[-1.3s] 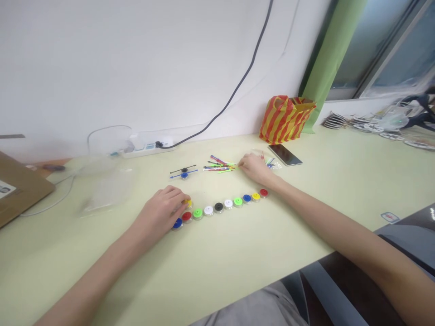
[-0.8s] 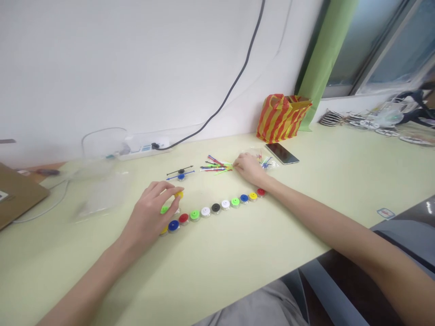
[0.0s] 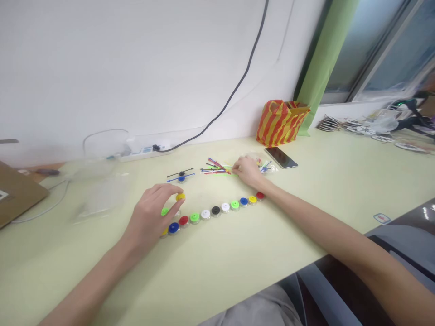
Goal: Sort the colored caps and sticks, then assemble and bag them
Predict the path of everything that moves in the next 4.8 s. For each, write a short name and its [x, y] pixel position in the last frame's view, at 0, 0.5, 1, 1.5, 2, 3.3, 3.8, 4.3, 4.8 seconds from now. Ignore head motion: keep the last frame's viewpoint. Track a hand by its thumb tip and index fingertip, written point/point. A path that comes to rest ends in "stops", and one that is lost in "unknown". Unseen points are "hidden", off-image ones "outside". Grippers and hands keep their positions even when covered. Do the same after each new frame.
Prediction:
yellow round cap: [180, 197] [177, 198] [181, 198] [178, 197] [178, 196] [182, 202] [188, 207] stops
left hand: [182, 199]/[183, 195] [180, 200]/[179, 198] [181, 201]/[186, 194] [180, 200]/[185, 190] [179, 200]/[185, 192] [192, 211]/[190, 199] [199, 218]/[195, 211] [196, 216]/[199, 210] [195, 213]/[198, 208]
right hand: [233, 170]/[233, 172] [238, 168]/[235, 169] [237, 172]/[234, 173] [235, 171]/[233, 174] [234, 169]/[232, 173] [188, 199]/[184, 205] [198, 204]/[190, 212] [191, 207]/[192, 211] [196, 215]/[179, 209]

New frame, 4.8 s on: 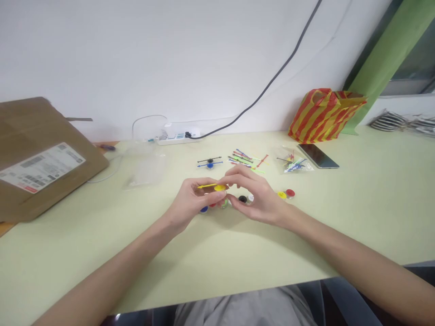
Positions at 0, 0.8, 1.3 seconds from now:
yellow round cap: [220, 187] [210, 186] [199, 168]
yellow plastic stick: [213, 185] [211, 186] [196, 170]
left hand: [228, 194]/[228, 191] [225, 191]/[228, 189] [195, 172]/[194, 174]
right hand: [229, 196]/[216, 187] [231, 184]/[218, 189] [234, 180]/[221, 166]

